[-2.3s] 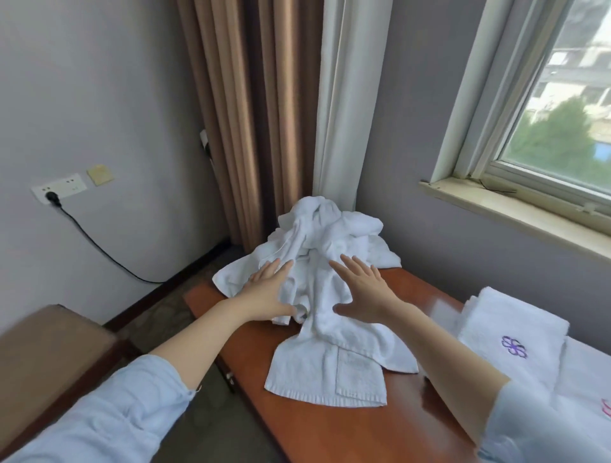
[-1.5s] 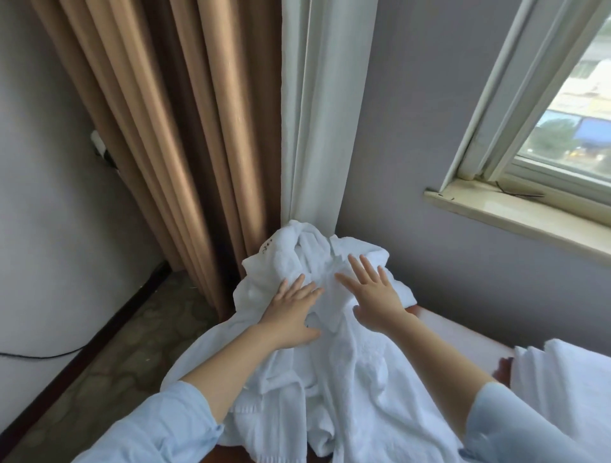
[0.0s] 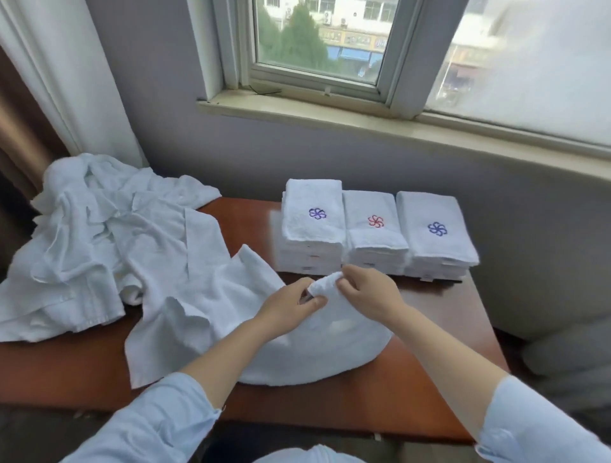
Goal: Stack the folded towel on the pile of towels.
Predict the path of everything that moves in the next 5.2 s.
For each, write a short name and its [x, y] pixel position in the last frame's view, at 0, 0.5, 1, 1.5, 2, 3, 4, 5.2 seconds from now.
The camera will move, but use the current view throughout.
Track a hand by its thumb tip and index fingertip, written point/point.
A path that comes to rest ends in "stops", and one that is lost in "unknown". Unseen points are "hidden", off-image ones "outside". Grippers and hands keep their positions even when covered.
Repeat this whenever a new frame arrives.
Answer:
white towel with red flower emblem: [263, 329] [332, 373] [349, 374] [355, 360] [385, 354] [376, 367] [394, 370] [351, 361]
left hand: [326, 297]/[315, 300] [388, 340]/[388, 311] [435, 298]/[418, 309] [423, 296]/[452, 303] [450, 262]/[464, 260] [471, 323]/[458, 326] [462, 304]/[460, 308] [355, 369]/[346, 315]
right hand: [342, 279]/[356, 288] [455, 311]/[453, 319] [441, 328]/[428, 329] [439, 329]/[424, 307] [497, 299]/[507, 302] [478, 341]/[467, 327] [523, 315]/[527, 320] [393, 385]/[382, 340]

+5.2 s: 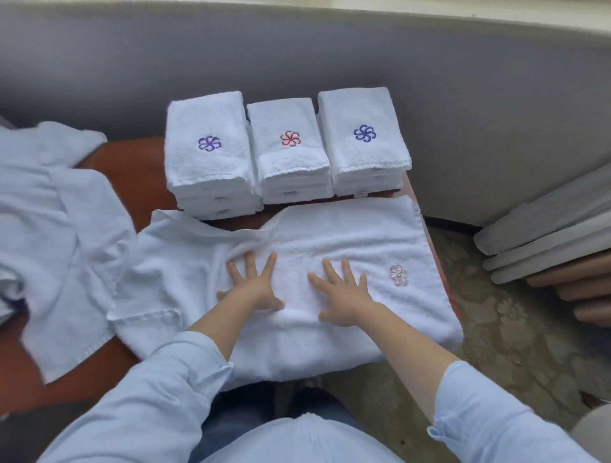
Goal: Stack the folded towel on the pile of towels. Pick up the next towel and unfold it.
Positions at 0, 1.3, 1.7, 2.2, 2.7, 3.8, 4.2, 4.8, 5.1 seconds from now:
white towel with red flower emblem: [286, 296] [280, 299] [293, 301] [303, 282] [302, 275] [310, 305] [302, 296] [315, 273] [289, 283]
left hand: [284, 306]/[270, 254] [316, 241]/[318, 247] [325, 254]/[325, 208] [314, 210]/[311, 203] [321, 200]/[322, 194] [331, 275]/[351, 251] [340, 264]/[353, 229] [190, 294]/[193, 282] [180, 308]/[178, 303]
right hand: [323, 313]/[310, 271] [363, 221]/[352, 209] [373, 227]/[366, 224] [396, 191]/[387, 189] [405, 174]/[387, 172] [390, 274]/[380, 249] [392, 248]/[385, 233] [246, 256]/[229, 241] [213, 288]/[200, 274]

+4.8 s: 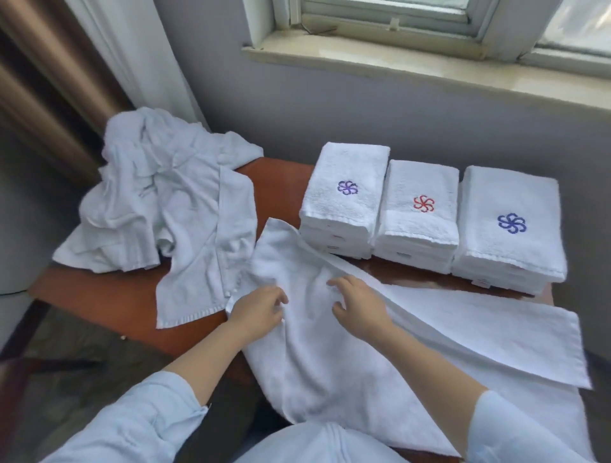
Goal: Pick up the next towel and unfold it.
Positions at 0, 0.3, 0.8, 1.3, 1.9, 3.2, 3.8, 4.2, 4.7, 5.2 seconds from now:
white towel with red flower emblem: [401, 348] [371, 346] [343, 343] [336, 363] [324, 312] [299, 315] [305, 318] [309, 327] [298, 343] [290, 336]
left hand: [280, 311]/[285, 301] [267, 318]/[266, 312] [247, 326]/[245, 327] [200, 333]/[212, 338] [245, 277]/[245, 262] [212, 237]/[210, 232] [217, 249]/[210, 241] [196, 311]/[195, 273] [170, 324]/[172, 293] [197, 329]/[197, 323]
right hand: [340, 300]/[330, 279] [299, 314]/[293, 295] [256, 339]/[258, 340] [231, 357]/[222, 355] [268, 237]/[273, 218] [219, 277]/[218, 272] [231, 303]/[247, 275] [219, 355]/[236, 310] [218, 371]/[219, 356] [224, 332]/[224, 325]

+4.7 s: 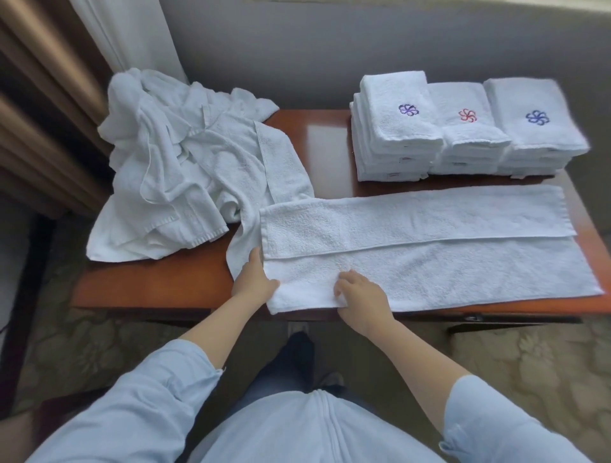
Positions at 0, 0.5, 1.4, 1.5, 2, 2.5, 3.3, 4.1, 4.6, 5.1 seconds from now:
white towel with red flower emblem: [420, 250] [422, 241] [414, 226] [415, 225] [418, 222] [416, 229] [421, 225] [423, 230] [451, 232] [466, 235]
left hand: [276, 280]/[262, 253] [320, 269]/[317, 264] [289, 222]/[294, 222] [295, 221]/[309, 218] [398, 245]/[416, 230] [452, 262]/[449, 257] [453, 204]/[450, 206] [488, 231]/[481, 210] [513, 253]/[507, 216] [454, 254]/[432, 226]
right hand: [344, 304]/[338, 292] [344, 266]/[338, 262] [363, 226]/[356, 223] [361, 226]/[354, 224] [429, 255]/[436, 228] [505, 287]/[497, 280] [538, 204]/[520, 199] [530, 243]/[526, 235] [562, 254]/[564, 243] [497, 255]/[478, 228]

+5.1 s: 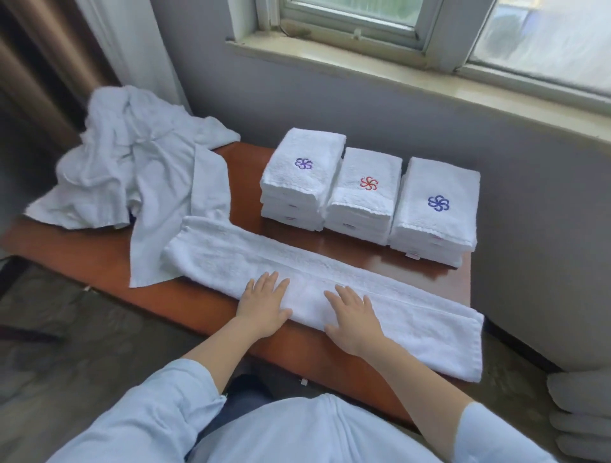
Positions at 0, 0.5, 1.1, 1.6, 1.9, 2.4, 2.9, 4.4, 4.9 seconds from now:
white towel with red flower emblem: [310, 291] [308, 287] [288, 277] [288, 276] [295, 277] [339, 293] [357, 301] [358, 304] [387, 327]
left hand: [290, 305]/[286, 273] [209, 252]/[214, 230] [190, 243]/[200, 215] [196, 225]/[202, 221] [241, 225]/[239, 225] [331, 239]/[338, 250] [315, 284]/[323, 267] [377, 317]/[395, 293] [458, 314]/[477, 309]
right hand: [327, 320]/[326, 288] [234, 271]/[240, 249] [207, 274]/[231, 242] [210, 248]/[229, 241] [231, 229]/[228, 234] [328, 282]/[327, 259] [355, 299]/[364, 274] [396, 353]/[414, 345] [465, 369]/[482, 369]

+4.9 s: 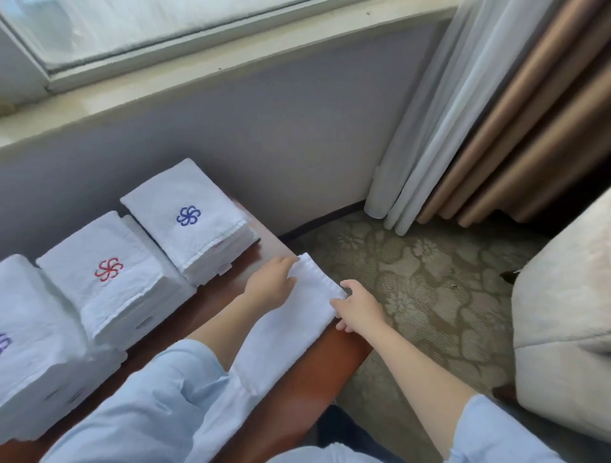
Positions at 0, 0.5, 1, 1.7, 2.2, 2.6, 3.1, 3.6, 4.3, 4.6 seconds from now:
white towel with red flower emblem: [272, 344] [275, 341] [262, 347] [160, 453] outside [161, 436] [156, 441] [172, 442] outside [175, 459]
left hand: [295, 273]/[298, 253] [306, 257]/[310, 259] [303, 254]/[315, 252] [164, 321]/[182, 313] [75, 442]/[86, 441] [91, 448]/[104, 437] outside [147, 440]/[129, 451] outside/[135, 390] outside/[176, 391]
right hand: [335, 300]/[341, 282] [341, 299]/[347, 303] [335, 298]/[343, 296] [212, 378]/[209, 359] outside outside outside [208, 456]/[217, 435] outside/[206, 445] outside/[194, 385]

